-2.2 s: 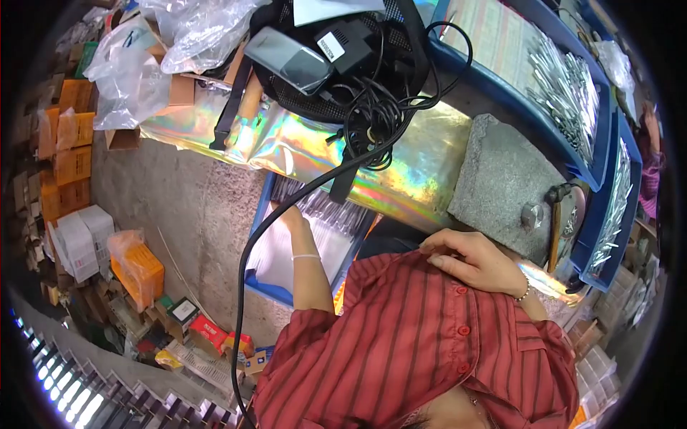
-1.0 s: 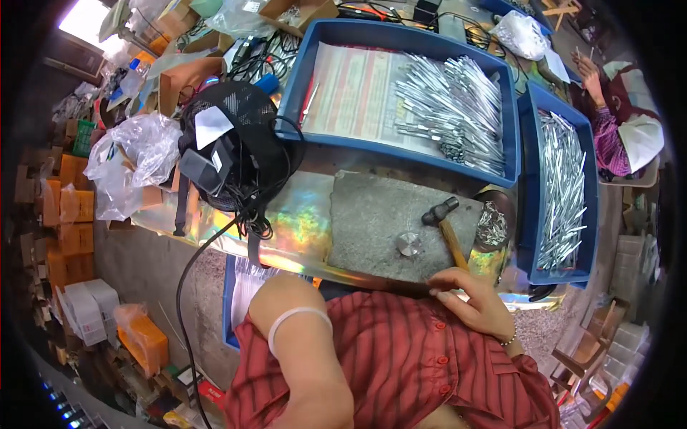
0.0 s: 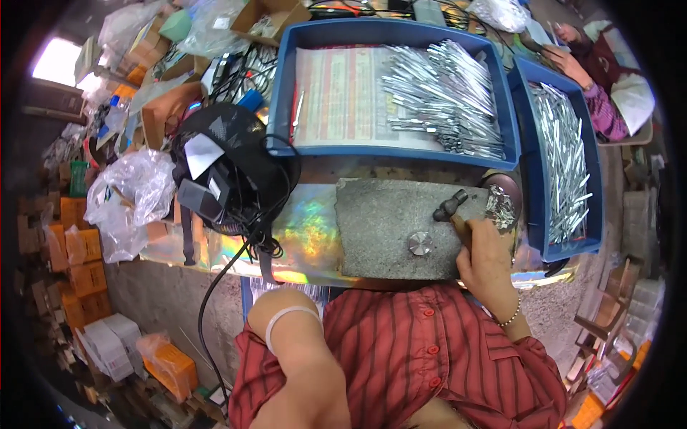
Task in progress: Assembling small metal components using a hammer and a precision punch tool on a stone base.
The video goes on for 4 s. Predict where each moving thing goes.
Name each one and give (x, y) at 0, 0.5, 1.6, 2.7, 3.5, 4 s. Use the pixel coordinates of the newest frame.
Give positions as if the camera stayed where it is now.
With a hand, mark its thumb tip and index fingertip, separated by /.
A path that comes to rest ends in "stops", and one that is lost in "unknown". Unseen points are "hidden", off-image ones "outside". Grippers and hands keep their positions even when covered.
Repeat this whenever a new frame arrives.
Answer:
ball-peen hammer with wooden handle: (458, 222) (463, 235) (455, 243) (525, 213) (514, 198) (525, 198)
slim silver compass leg: hidden hidden hidden hidden (390, 230) (369, 214)
left hand: outside (393, 123)/(392, 118) (386, 109)/(386, 105) (370, 202)/(377, 195) (394, 228)/(399, 218) (384, 230)/(384, 221)
right hand: (471, 249)/(472, 224) (454, 255)/(453, 234) (450, 262)/(450, 243) (516, 221)/(520, 210) (510, 207)/(516, 208) (513, 204)/(516, 204)

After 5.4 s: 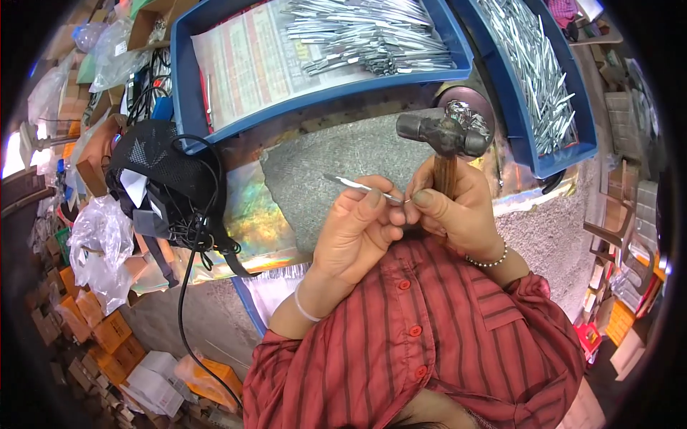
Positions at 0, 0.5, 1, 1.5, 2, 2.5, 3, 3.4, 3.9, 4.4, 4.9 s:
ball-peen hammer with wooden handle: (444, 161) (438, 176) (429, 180) (379, 186) (432, 168) (432, 174) (434, 174) (436, 186) (383, 246) (436, 263) (463, 277)
slim silver compass leg: (363, 188) (357, 192) (322, 202) (300, 205) (311, 202) (315, 204) (341, 216) (336, 203) (354, 204) (373, 204) (378, 203)
tiny metal pin: (407, 201) (397, 199) (362, 206) (351, 208) hidden hidden hidden hidden hidden hidden hidden
left hand: (369, 193)/(386, 185) (360, 196)/(377, 185) (324, 204)/(336, 196) (331, 206)/(332, 200) (351, 201)/(352, 196) (351, 202)/(350, 197) (355, 204)/(357, 201) (358, 205)/(362, 198) (369, 219)/(376, 209) (364, 207)/(369, 204) (366, 205)/(371, 202)
right hand: (419, 193)/(417, 188) (404, 205)/(409, 190) (405, 205)/(408, 167) (384, 207)/(377, 169) (425, 190)/(420, 172) (421, 198)/(415, 180) (421, 197)/(415, 180) (426, 210)/(411, 168) (384, 252)/(392, 233) (463, 271)/(456, 225) (460, 269)/(445, 232)

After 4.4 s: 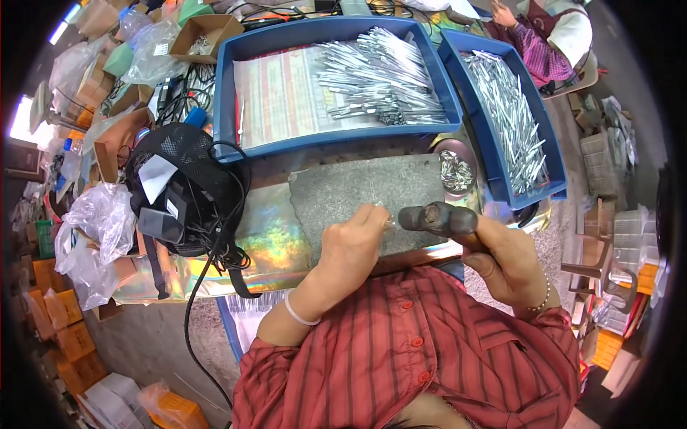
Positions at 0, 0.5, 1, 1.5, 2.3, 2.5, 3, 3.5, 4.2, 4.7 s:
ball-peen hammer with wooden handle: (456, 228) (473, 239) (443, 241) (412, 191) (411, 197) stops
slim silver compass leg: (386, 223) (390, 223) (360, 210) (317, 193) (348, 208) (378, 225) (402, 219) (405, 223) (417, 219) (437, 230)
slim silver compass leg: (480, 194) (480, 194) (480, 194) (480, 194) (487, 203) (476, 218) (421, 215) (417, 216) (422, 222) (441, 233)
tiny metal pin: hidden hidden hidden (363, 214) (376, 249) hidden hidden hidden (414, 260) hidden
left hand: (377, 226)/(384, 222) (380, 225)/(385, 221) (376, 225)/(384, 220) (335, 201)/(344, 198) (358, 208)/(357, 197) (375, 217)/(381, 208) (398, 234)/(398, 221) (403, 239)/(399, 232) (429, 192)/(421, 198) (462, 207)/(450, 211)
right hand: (466, 260)/(462, 216) (462, 263)/(454, 223) (482, 273)/(476, 235) (440, 217)/(436, 189) (488, 213)/(491, 201) (476, 220)/(473, 216) (418, 222)/(420, 213) (414, 226)/(417, 218) (420, 171)/(427, 180) (457, 186)/(459, 195)

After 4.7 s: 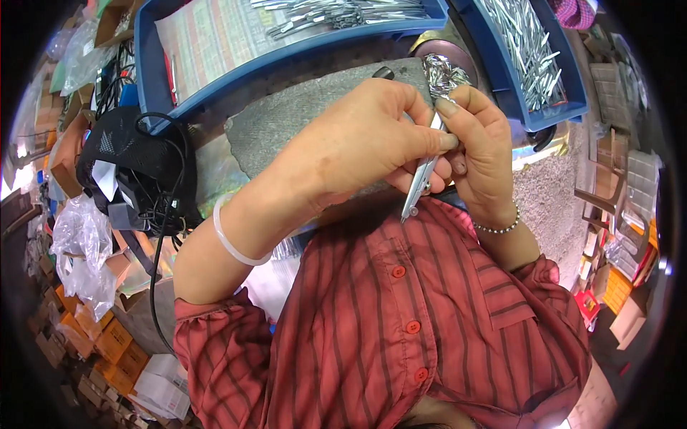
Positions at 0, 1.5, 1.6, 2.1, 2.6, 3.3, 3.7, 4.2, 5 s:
slim silver compass leg: (420, 169) (391, 137) (353, 139) (341, 165) (326, 174) (332, 146) (348, 143) (372, 150) (383, 155)
slim silver compass leg: (428, 169) (494, 140) (493, 137) (489, 121) stops
left hand: (455, 134)/(438, 139) (405, 118)/(397, 110) (361, 122)/(349, 113) (320, 173)/(305, 171) (336, 192)/(330, 182) (338, 156)/(340, 152) (355, 154)/(356, 153) (373, 163)/(378, 161) (385, 177)/(385, 162)
right hand: (446, 101)/(451, 114) (504, 108)/(503, 108) (499, 111)/(505, 105) (410, 169)/(397, 143) (320, 152)/(325, 148) (321, 116)/(326, 119) (336, 111)/(343, 117) (365, 116)/(368, 123) (376, 120)/(372, 125)

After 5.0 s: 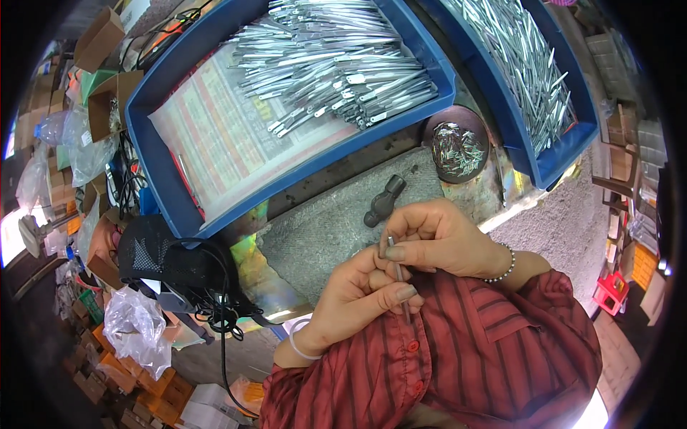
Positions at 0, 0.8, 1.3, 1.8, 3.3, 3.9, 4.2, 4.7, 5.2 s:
slim silver compass leg: (399, 277) (392, 279) (388, 283) (381, 289) (378, 303) (377, 295) (379, 300) (338, 301) (247, 301)
left hand: (402, 290)/(403, 273) (400, 281)/(394, 271) (395, 282)/(391, 273) (389, 287)/(386, 277) (383, 301)/(395, 291) (382, 293)/(393, 282) (385, 299)/(395, 289) (331, 305)/(336, 270) (251, 289)/(249, 281)
right hand: (391, 254)/(389, 252) (388, 249)/(380, 251) (381, 252)/(376, 254) (371, 261)/(366, 260) (364, 281)/(370, 273) (362, 272)/(368, 266) (364, 280)/(370, 271) (376, 265)/(377, 260) (406, 257)/(402, 243)

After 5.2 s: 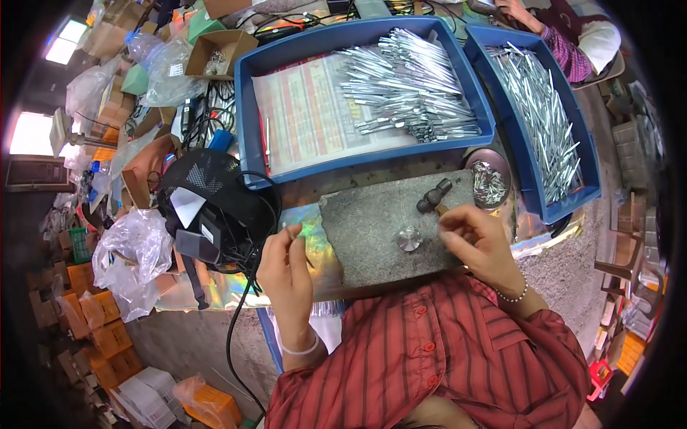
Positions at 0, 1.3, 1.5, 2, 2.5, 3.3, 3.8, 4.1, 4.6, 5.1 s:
ball-peen hammer with wooden handle: (442, 210) (449, 213) (443, 215) (443, 209) (493, 206) (491, 178) (518, 173) (519, 174) (469, 220) (459, 225)
slim silver compass leg: (297, 246) hidden hidden hidden hidden hidden (310, 229) stops
slim silver compass leg: hidden hidden hidden (354, 111) (355, 157) (355, 210) (356, 209) (366, 210) (394, 224) (390, 235)
tiny metal pin: hidden hidden hidden hidden hidden hidden hidden (497, 175) (438, 252) (429, 256)
left hand: (299, 241)/(298, 236) (358, 106)/(354, 103) (351, 112)/(344, 110) (334, 117)/(329, 116) (356, 229)/(358, 227) (368, 220)/(367, 215) (382, 226)/(381, 216) (376, 223)/(382, 215) (397, 232)/(408, 229) (402, 245)/(410, 241)
right hand: (444, 243)/(442, 232) (463, 231)/(465, 215) (456, 230)/(462, 220) (456, 229)/(462, 216) (492, 213)/(496, 211) (494, 190)/(501, 186) (503, 180)/(504, 182) (506, 180)/(504, 184) (450, 253)/(446, 240) (438, 261)/(437, 246)

